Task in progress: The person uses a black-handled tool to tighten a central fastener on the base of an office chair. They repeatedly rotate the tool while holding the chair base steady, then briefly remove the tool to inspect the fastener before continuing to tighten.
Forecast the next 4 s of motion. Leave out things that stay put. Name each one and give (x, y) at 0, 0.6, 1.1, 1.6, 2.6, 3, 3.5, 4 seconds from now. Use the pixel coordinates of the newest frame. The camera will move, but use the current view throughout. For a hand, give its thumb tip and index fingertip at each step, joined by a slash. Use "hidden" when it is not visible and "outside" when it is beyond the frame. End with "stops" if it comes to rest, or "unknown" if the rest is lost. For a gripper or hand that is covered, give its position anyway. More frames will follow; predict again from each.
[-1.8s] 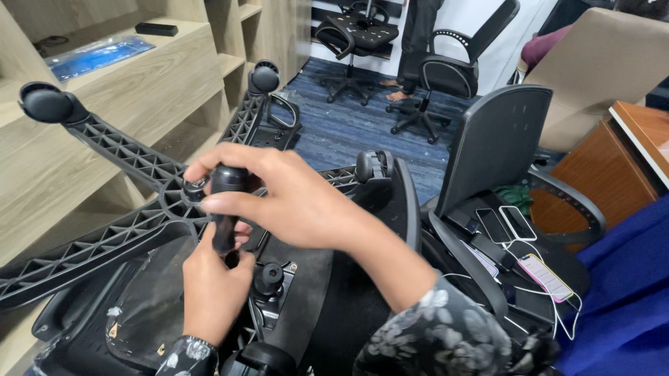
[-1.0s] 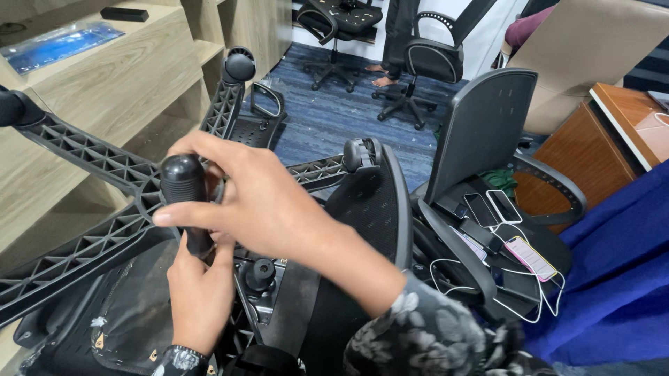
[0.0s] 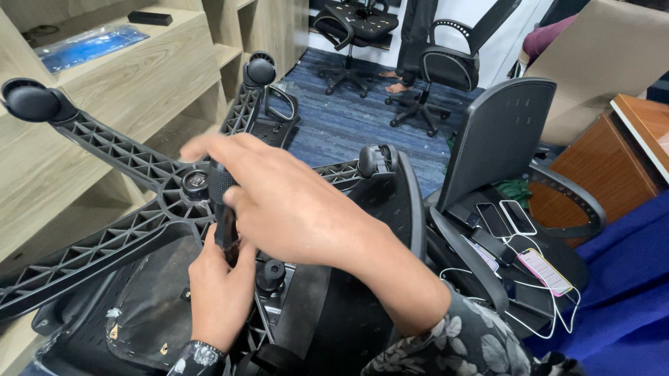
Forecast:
black-handled screwdriver: (225, 219) (222, 214) (227, 213) (221, 215) (213, 214) (210, 220) (220, 219) (224, 227)
left hand: (251, 237)/(240, 234) (249, 238)/(243, 233) (253, 239)/(246, 232) (258, 275)/(206, 222) (260, 297)/(211, 240) (258, 297)/(235, 245) (255, 300)/(233, 248) (230, 276)/(181, 258)
right hand: (228, 198)/(185, 150) (198, 197)/(186, 124) (197, 185)/(226, 153) (208, 193)/(229, 170) (167, 183)/(212, 163) (181, 196)/(178, 157) (188, 174)/(216, 160) (180, 191)/(222, 183)

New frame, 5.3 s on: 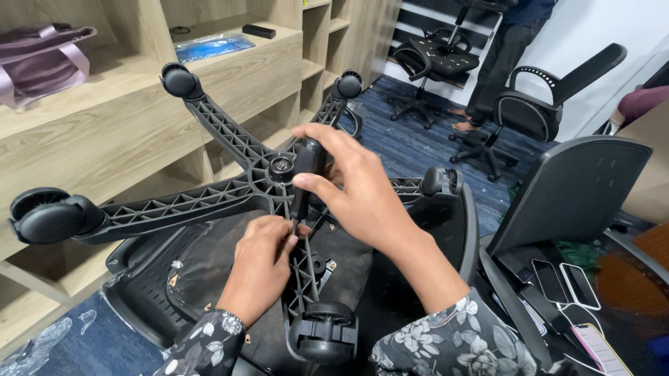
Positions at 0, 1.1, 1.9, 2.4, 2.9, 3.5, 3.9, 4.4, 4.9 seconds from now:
black-handled screwdriver: (301, 198) (313, 195) (319, 198) (319, 195) (318, 198) (314, 190) (302, 204) (312, 204) (309, 208)
left hand: (294, 238)/(303, 232) (310, 237)/(295, 213) (322, 240)/(303, 204) (310, 232)/(307, 198) (318, 223)/(303, 203) (306, 217)/(304, 192) (317, 222)/(299, 210) (317, 226)/(299, 207) (320, 226)/(296, 192)
right hand: (293, 182)/(295, 130) (333, 170)/(315, 139) (307, 165)/(350, 160) (315, 163)/(343, 149) (318, 179)/(324, 157) (345, 175)/(330, 138) (310, 193)/(309, 145) (297, 186)/(311, 150) (299, 181)/(334, 159)

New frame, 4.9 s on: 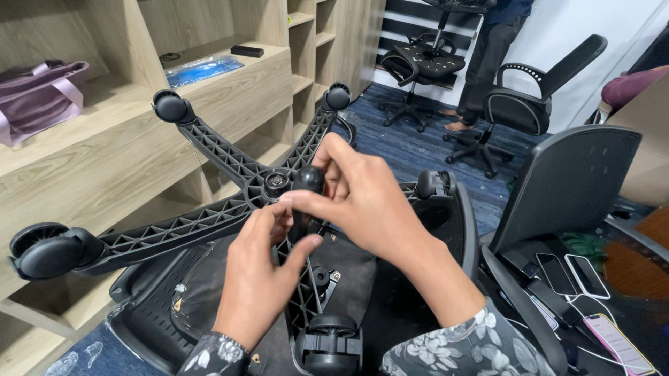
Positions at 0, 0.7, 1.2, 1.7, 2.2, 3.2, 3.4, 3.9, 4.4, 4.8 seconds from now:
black-handled screwdriver: (301, 219) (286, 219) (288, 213) (290, 215) (302, 198) (309, 199) (316, 201) (319, 210) (301, 217) (291, 213)
left hand: (314, 237)/(288, 205) (296, 250)/(293, 233) (310, 242)/(276, 209) (292, 234)/(288, 216) (300, 240)/(294, 224) (296, 234)/(295, 215) (307, 237)/(293, 213) (303, 242)/(302, 217) (305, 249)/(287, 216) (295, 238)/(288, 204)
right hand: (288, 194)/(321, 170) (261, 241)/(281, 187) (265, 217)/(281, 183) (294, 203)/(267, 169) (283, 214)/(265, 163) (282, 209)/(284, 163) (281, 203)/(308, 177) (297, 215)/(280, 174) (274, 234)/(287, 207) (302, 211)/(273, 173)

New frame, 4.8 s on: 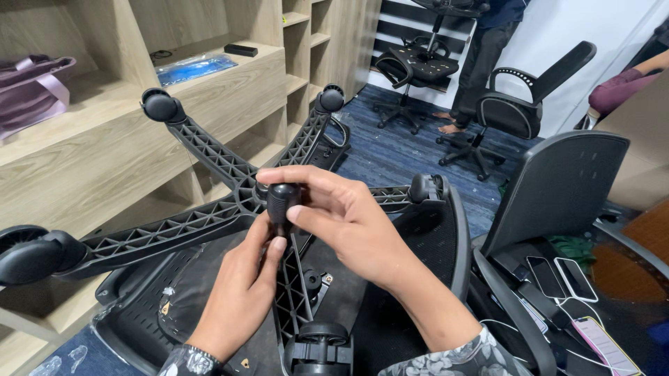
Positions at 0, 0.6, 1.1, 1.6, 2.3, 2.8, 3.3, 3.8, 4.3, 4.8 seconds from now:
black-handled screwdriver: (281, 216) (278, 213) (284, 202) (294, 196) (297, 200) (301, 211) (284, 225) (277, 225) (281, 223) (297, 214)
left hand: (285, 241)/(279, 206) (281, 238)/(283, 215) (287, 239)/(270, 210) (299, 238)/(274, 199) (294, 238)/(275, 204) (309, 253)/(282, 206) (295, 246)/(266, 191) (292, 244)/(275, 202) (283, 246)/(279, 212) (292, 246)/(283, 216)
right hand: (292, 216)/(262, 176) (297, 206)/(256, 177) (278, 216)/(269, 171) (276, 201)/(290, 175) (284, 207)/(283, 173) (280, 218)/(298, 185) (279, 220)/(275, 169) (290, 225)/(257, 178) (286, 244)/(247, 190) (275, 216)/(294, 177)

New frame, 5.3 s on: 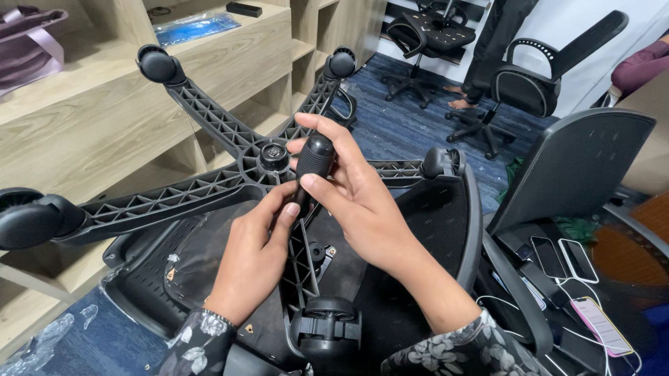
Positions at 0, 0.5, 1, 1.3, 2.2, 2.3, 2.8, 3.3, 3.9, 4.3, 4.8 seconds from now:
black-handled screwdriver: (308, 183) (317, 182) (319, 196) (316, 199) (320, 192) (319, 191) (317, 186) (319, 196) (351, 171) (336, 197) (322, 213)
left hand: (295, 210)/(297, 188) (302, 261)/(255, 233) (299, 259)/(268, 221) (298, 259)/(267, 220) (298, 257)/(294, 233) (299, 256)/(296, 233) (297, 255)/(295, 232) (297, 255)/(295, 236) (287, 268)/(295, 247) (286, 272)/(294, 251) (313, 258)/(308, 234)
right hand: (305, 184)/(302, 121) (303, 183)/(320, 129) (310, 180)/(329, 146) (331, 187)/(330, 131) (323, 172)/(324, 139) (309, 173)/(322, 146) (338, 175)/(320, 133) (311, 192)/(324, 131) (360, 149)/(368, 106) (334, 177)/(336, 128) (304, 204)/(309, 152)

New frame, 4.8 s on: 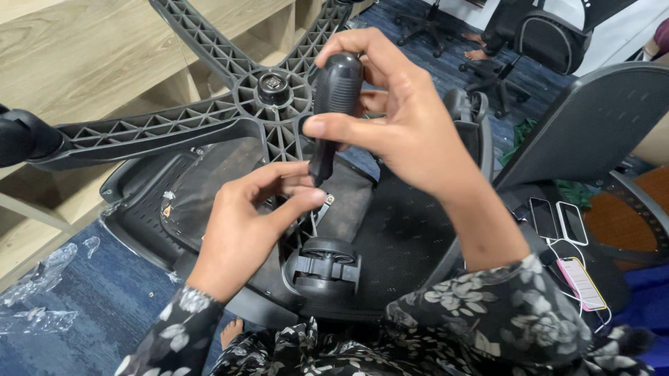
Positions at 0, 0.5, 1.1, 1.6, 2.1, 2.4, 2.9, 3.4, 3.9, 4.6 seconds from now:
black-handled screwdriver: (326, 146) (311, 139) (306, 127) (325, 124) (318, 122) (310, 128) (322, 142) (317, 138) (314, 144) (319, 142)
left hand: (312, 199)/(308, 173) (309, 185)/(320, 178) (303, 169)/(317, 163) (322, 169)/(314, 143) (320, 164)/(321, 137) (307, 160)/(327, 143) (316, 183)/(323, 165) (308, 170)/(315, 149) (297, 174)/(305, 138) (301, 169)/(313, 146)
right hand: (307, 130)/(315, 64) (323, 91)/(306, 26) (308, 72)/(306, 39) (298, 70)/(338, 42) (302, 68)/(306, 32) (320, 74)/(307, 44) (309, 122)/(326, 50) (295, 126)/(311, 61) (308, 136)/(313, 64) (315, 156)/(306, 71)

